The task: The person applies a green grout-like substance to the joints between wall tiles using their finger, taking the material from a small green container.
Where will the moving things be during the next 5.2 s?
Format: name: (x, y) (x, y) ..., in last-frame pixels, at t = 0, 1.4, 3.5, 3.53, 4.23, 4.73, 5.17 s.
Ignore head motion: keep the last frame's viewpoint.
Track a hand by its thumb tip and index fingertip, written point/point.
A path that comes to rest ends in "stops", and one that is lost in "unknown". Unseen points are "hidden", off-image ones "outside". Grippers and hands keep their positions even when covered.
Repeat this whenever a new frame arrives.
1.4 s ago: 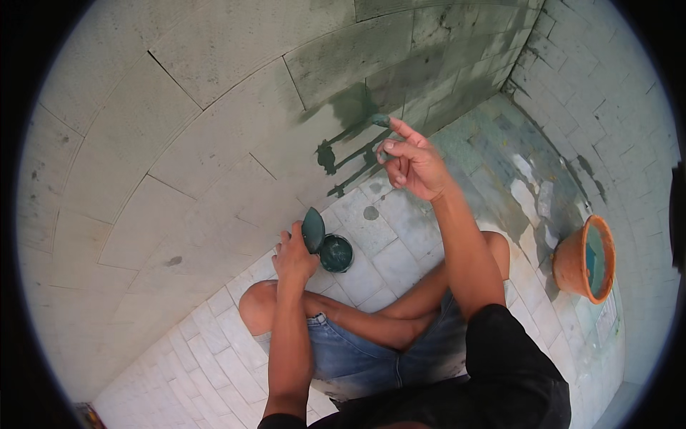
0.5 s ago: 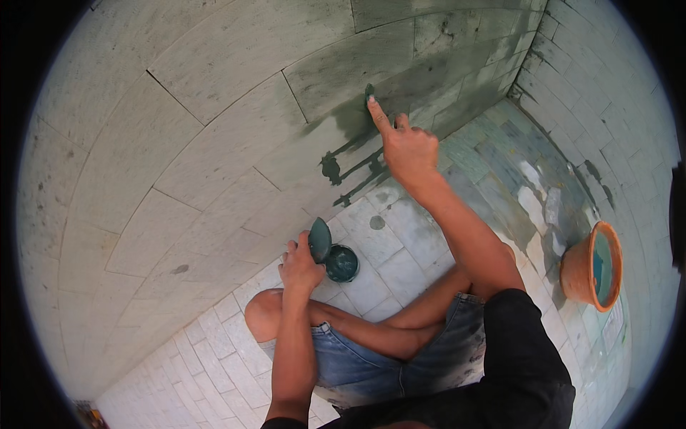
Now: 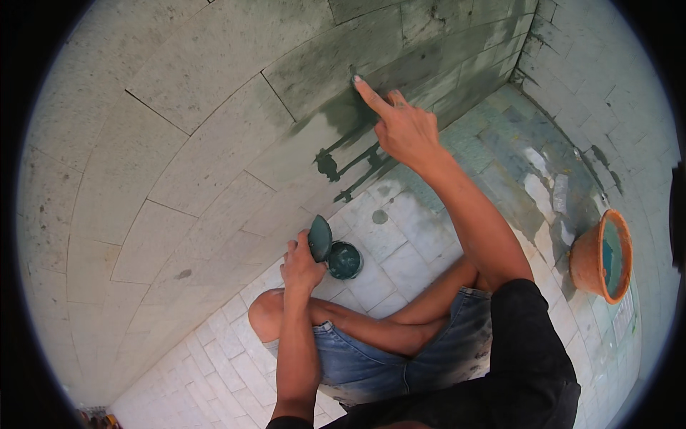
right hand: (386, 122)/(357, 79) (390, 144)/(360, 104) (366, 285)/(368, 285) (366, 285)/(367, 283) (384, 131)/(363, 83) (392, 156)/(367, 120) (358, 137)/(382, 83)

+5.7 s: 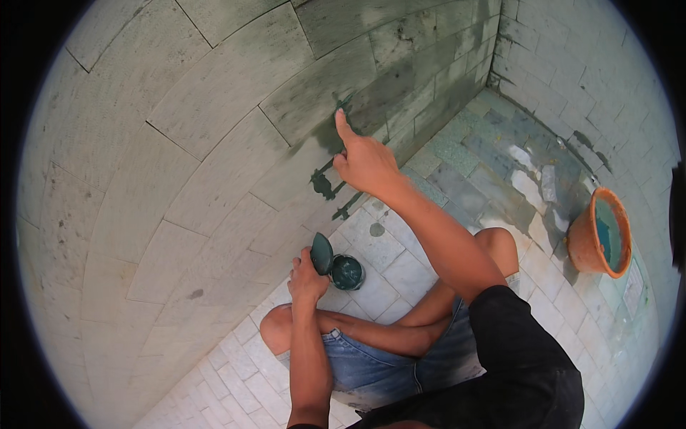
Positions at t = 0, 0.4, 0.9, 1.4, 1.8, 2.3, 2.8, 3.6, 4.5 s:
green grout-covered scraper: (320, 253) (318, 257) (305, 264) (305, 265) (303, 266) (306, 267) (305, 264) (309, 266) (312, 262)
left hand: (327, 280)/(308, 249) (326, 281)/(306, 250) (318, 289)/(298, 260) (318, 292)/(299, 262) (316, 291)/(298, 261) (314, 292)/(299, 260) (318, 289)/(300, 259) (320, 289)/(302, 259) (321, 286)/(303, 254)
right hand: (340, 161)/(345, 109) (336, 152)/(347, 100) (338, 144)/(347, 98) (340, 137)/(347, 91) (353, 125)/(373, 88) (336, 139)/(353, 92) (343, 141)/(349, 97) (349, 133)/(361, 90) (322, 176)/(325, 118)

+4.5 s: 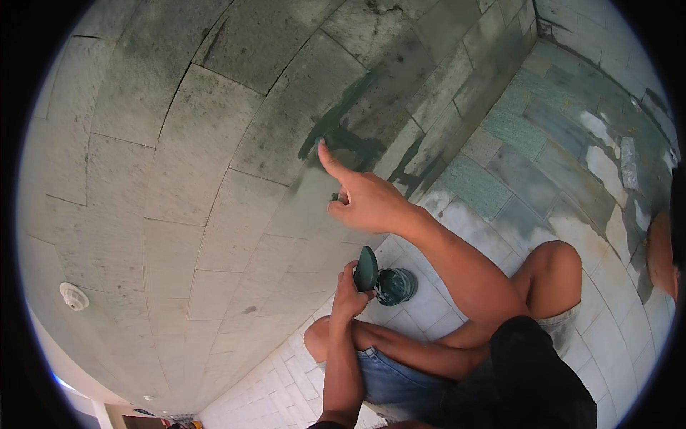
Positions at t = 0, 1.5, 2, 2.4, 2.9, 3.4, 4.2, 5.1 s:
green grout-covered scraper: (366, 269) (371, 264) (376, 262) stops
right hand: (341, 200)/(334, 133) (337, 198)/(346, 130) (354, 196)/(346, 138) (351, 172)/(351, 123) (328, 193)/(348, 133) (359, 157)/(370, 101) (339, 214)/(326, 163) (362, 166)/(368, 106)

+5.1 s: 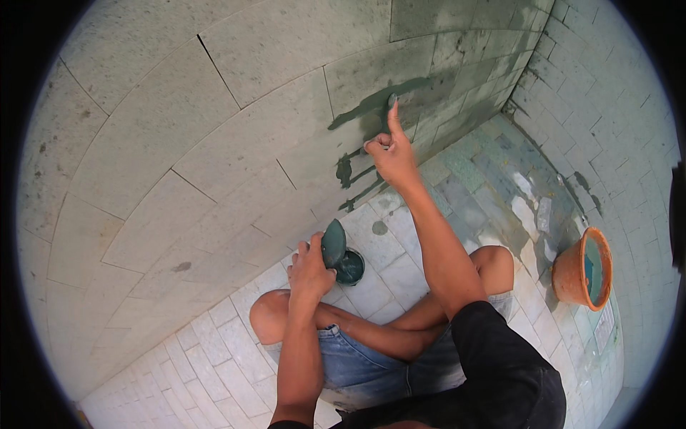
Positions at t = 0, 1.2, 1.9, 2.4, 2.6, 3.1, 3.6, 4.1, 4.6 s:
green grout-covered scraper: (333, 243) (333, 243) (329, 239) (329, 240) (328, 239) (318, 246) (320, 242) (331, 230) (334, 232)
left hand: (332, 273)/(320, 235) (331, 274)/(319, 236) (327, 271)/(313, 233) (325, 270)/(313, 238) (326, 270)/(313, 238) (320, 275)/(304, 243) (328, 270)/(308, 235) (336, 258)/(319, 222) (339, 260)/(322, 223)
right hand: (368, 142)/(395, 99) (345, 162)/(342, 109) (367, 200)/(347, 170) (366, 288)/(363, 271) (365, 286)/(366, 275) (371, 286)/(355, 255) (373, 240)/(367, 201) (353, 142)/(326, 86) (356, 128)/(320, 78)

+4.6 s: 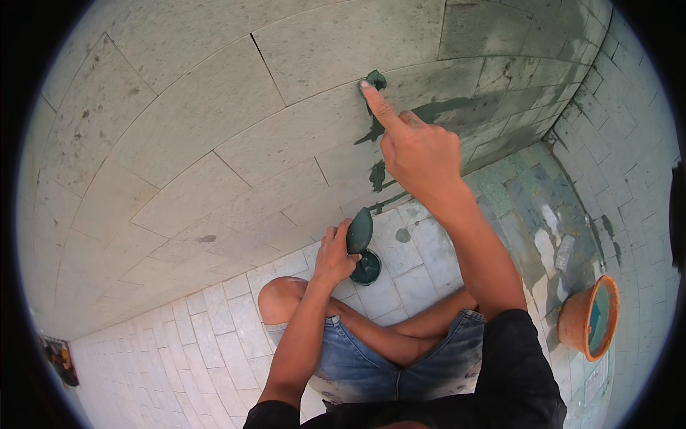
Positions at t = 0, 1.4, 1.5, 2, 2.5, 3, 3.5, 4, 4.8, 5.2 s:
right hand: (396, 138)/(368, 85) (449, 108)/(471, 65) (440, 110)/(455, 62) (429, 106)/(461, 67) (414, 127)/(417, 74) (392, 129)/(423, 72) (404, 118)/(428, 71) (359, 144)/(381, 78) (435, 95)/(471, 67) (429, 108)/(438, 71)

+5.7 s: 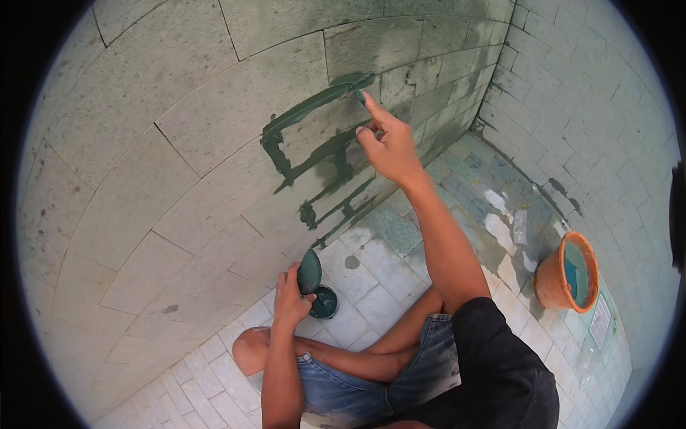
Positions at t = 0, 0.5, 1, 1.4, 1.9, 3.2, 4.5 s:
right hand: (362, 132)/(377, 82) (330, 149)/(343, 98) (360, 124)/(381, 85) (317, 157)/(334, 101) (343, 99)/(343, 35) (345, 87)/(333, 56) (359, 108)/(326, 58)

